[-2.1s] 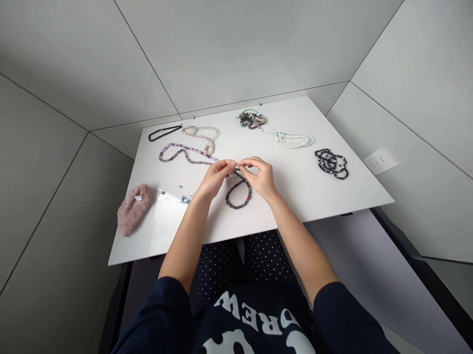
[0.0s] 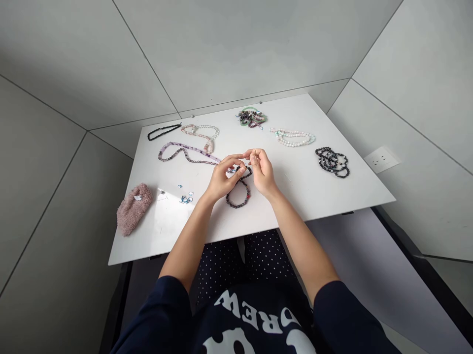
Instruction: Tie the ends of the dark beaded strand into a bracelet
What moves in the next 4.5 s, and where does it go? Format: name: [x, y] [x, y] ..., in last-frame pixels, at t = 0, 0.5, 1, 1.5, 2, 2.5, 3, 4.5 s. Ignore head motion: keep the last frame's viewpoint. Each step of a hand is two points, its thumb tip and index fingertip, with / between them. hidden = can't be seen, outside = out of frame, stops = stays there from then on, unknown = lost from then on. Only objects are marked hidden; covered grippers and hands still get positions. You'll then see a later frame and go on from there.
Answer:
left hand: [248, 169]/[246, 169] [246, 168]/[244, 166] [235, 158]/[233, 159] [234, 157]/[232, 159] [232, 156]/[231, 158] [230, 154]/[227, 158] [242, 163]/[240, 163] [241, 162]/[235, 165]
right hand: [252, 155]/[248, 158] [248, 155]/[243, 157] [237, 165]/[236, 163] [235, 168]/[235, 166] [240, 162]/[241, 163] [249, 160]/[248, 161] [240, 163]/[241, 163] [239, 164]/[237, 166]

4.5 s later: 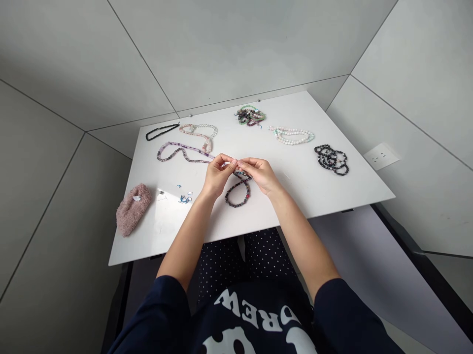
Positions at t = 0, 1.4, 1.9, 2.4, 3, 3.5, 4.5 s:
left hand: [239, 161]/[234, 164] [240, 167]/[239, 171] [238, 165]/[239, 169] [239, 164]/[229, 167] [238, 162]/[230, 167] [228, 155]/[224, 160] [234, 158]/[228, 163]
right hand: [237, 162]/[236, 165] [241, 158]/[241, 162] [239, 160]/[241, 155] [240, 162]/[242, 154] [237, 161]/[237, 163] [248, 152]/[250, 155] [246, 154]/[248, 156]

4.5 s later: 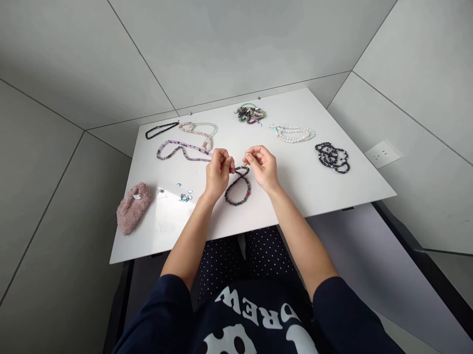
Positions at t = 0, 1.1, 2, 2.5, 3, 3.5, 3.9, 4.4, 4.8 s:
left hand: [233, 156]/[228, 161] [245, 166]/[241, 161] [242, 162]/[238, 162] [244, 162]/[240, 163] [242, 165]/[239, 166] [236, 161]/[236, 164] stops
right hand: [246, 152]/[248, 154] [245, 154]/[244, 155] [248, 150]/[243, 152] [239, 158]/[239, 160] [245, 153]/[247, 154] [241, 157]/[243, 159] [239, 162]/[239, 162] [236, 164]/[236, 164] [235, 165]/[235, 165]

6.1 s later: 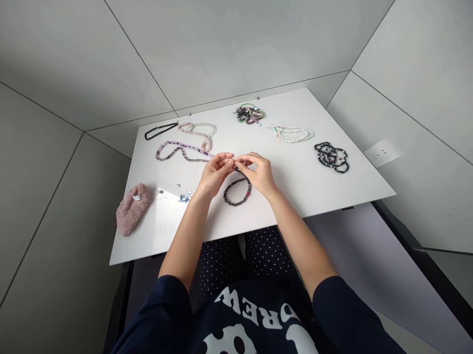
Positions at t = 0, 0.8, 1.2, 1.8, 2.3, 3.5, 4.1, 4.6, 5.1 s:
left hand: [236, 161]/[233, 157] [233, 159]/[230, 155] [227, 156]/[223, 155] [229, 160]/[226, 156] [236, 161]/[236, 161] [233, 155]/[233, 157] [239, 162]/[238, 154] [240, 163]/[238, 161] [235, 161]/[235, 162]
right hand: [236, 163]/[234, 162] [235, 162]/[234, 160] [238, 159]/[239, 156] [243, 155]/[246, 154] [239, 157]/[242, 154] [242, 155]/[245, 151] [239, 160]/[242, 153] [237, 164]/[238, 153] [235, 167]/[239, 151]

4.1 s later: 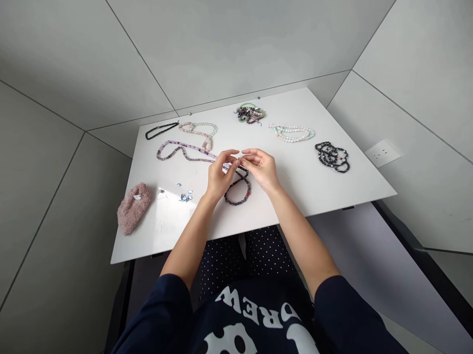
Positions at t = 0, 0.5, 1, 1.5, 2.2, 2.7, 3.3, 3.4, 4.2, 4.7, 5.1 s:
left hand: [240, 161]/[239, 153] [241, 162]/[239, 160] [236, 160]/[236, 161] [234, 163]/[235, 163] [236, 163]/[238, 166] [238, 159]/[236, 166] [237, 159]/[235, 165] [237, 160]/[234, 164] [228, 153]/[226, 158] [221, 150]/[220, 156] [227, 153]/[224, 159]
right hand: [240, 159]/[243, 153] [238, 163]/[239, 152] [236, 166]/[239, 150] [237, 166]/[238, 150] [241, 162]/[241, 150] [239, 163]/[237, 164] [236, 164]/[235, 166] [237, 164]/[236, 166] [242, 158]/[244, 161] [246, 152]/[247, 155] [243, 157]/[246, 160]

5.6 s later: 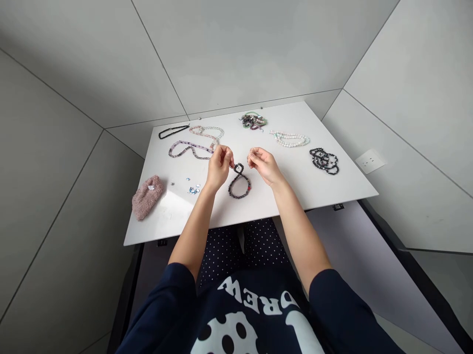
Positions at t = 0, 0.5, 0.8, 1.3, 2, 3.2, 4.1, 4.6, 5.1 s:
dark beaded strand: [239, 181] [238, 192] [240, 197] [241, 194] [240, 199] [239, 193] stops
left hand: [233, 150]/[230, 156] [235, 164]/[233, 169] [238, 179]/[237, 181] [249, 191]/[246, 186] [242, 188]/[242, 186] stops
right hand: [249, 152]/[251, 156] [251, 162]/[252, 164] [250, 177]/[251, 178] [248, 183]/[247, 183] [240, 192]/[240, 186] [246, 187]/[247, 186] [247, 186]/[244, 185] stops

